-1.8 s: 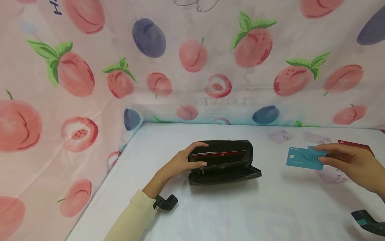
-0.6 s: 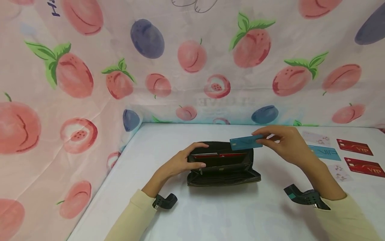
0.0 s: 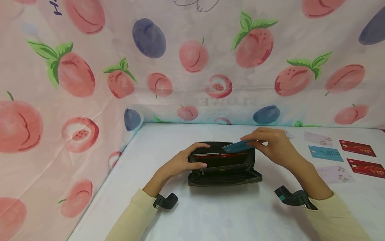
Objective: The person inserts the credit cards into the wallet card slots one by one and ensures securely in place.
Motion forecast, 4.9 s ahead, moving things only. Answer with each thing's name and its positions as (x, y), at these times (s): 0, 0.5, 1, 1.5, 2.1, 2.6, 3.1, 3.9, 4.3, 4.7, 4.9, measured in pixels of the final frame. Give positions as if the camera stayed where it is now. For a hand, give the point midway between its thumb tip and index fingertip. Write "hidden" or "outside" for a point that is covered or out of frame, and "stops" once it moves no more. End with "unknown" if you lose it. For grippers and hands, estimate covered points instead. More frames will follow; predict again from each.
blue VIP card: (238, 147) (233, 149) (233, 149) (234, 149) (235, 150) (234, 151) (234, 152) stops
right hand: (246, 143) (242, 145) (242, 145) (244, 146) (247, 148) (245, 146) (249, 147) (253, 148) (254, 150) stops

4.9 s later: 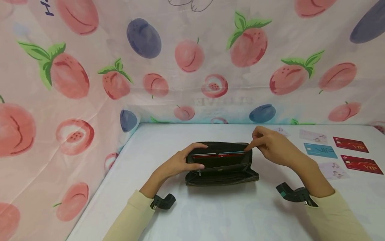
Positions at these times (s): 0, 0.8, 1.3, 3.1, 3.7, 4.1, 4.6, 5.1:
pale pink patterned card: (332, 170) (332, 170) (332, 170) (328, 170) (330, 168) (331, 167) (329, 164) (324, 152)
right hand: (252, 147) (285, 136) (307, 149) (330, 170) unknown

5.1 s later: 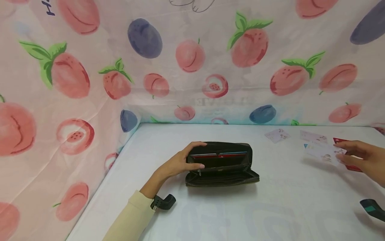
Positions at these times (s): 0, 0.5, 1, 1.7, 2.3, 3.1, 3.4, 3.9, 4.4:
pale pink patterned card: (325, 153) (306, 143) (284, 137) (259, 134) (239, 134) (223, 140) (218, 143) (210, 147) (203, 148)
right hand: (335, 151) (317, 142) (294, 135) (269, 132) (250, 133) (232, 137) (226, 139) (217, 144) (211, 146)

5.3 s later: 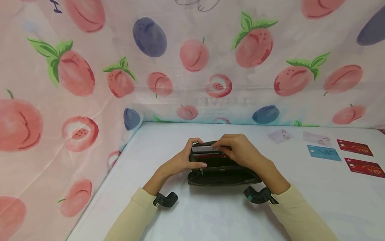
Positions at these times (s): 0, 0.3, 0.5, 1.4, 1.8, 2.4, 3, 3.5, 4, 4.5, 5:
right hand: (216, 149) (216, 149) (216, 150) (216, 150) (215, 151) (228, 138) (259, 125) (269, 126) (272, 133) (277, 139) (277, 143)

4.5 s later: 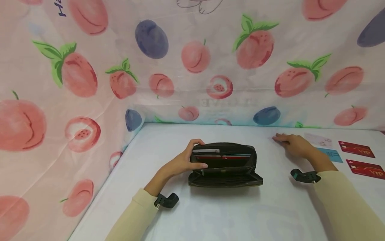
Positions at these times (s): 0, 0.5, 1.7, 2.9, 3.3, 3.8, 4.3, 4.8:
pale pink patterned card: (280, 139) (282, 144) (282, 151) (284, 149) (283, 150) (282, 141) (278, 136) (271, 133)
right hand: (278, 141) (278, 144) (280, 150) (287, 153) (287, 151) (287, 140) (284, 135) (278, 132)

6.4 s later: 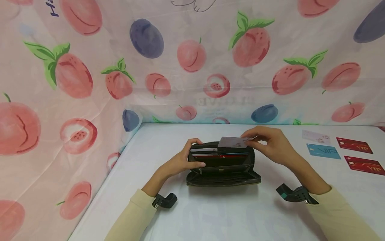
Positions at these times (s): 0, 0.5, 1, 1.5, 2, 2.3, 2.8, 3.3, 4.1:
right hand: (246, 142) (244, 143) (242, 142) (243, 141) (244, 143) (246, 145) (245, 149) (247, 149) (250, 152)

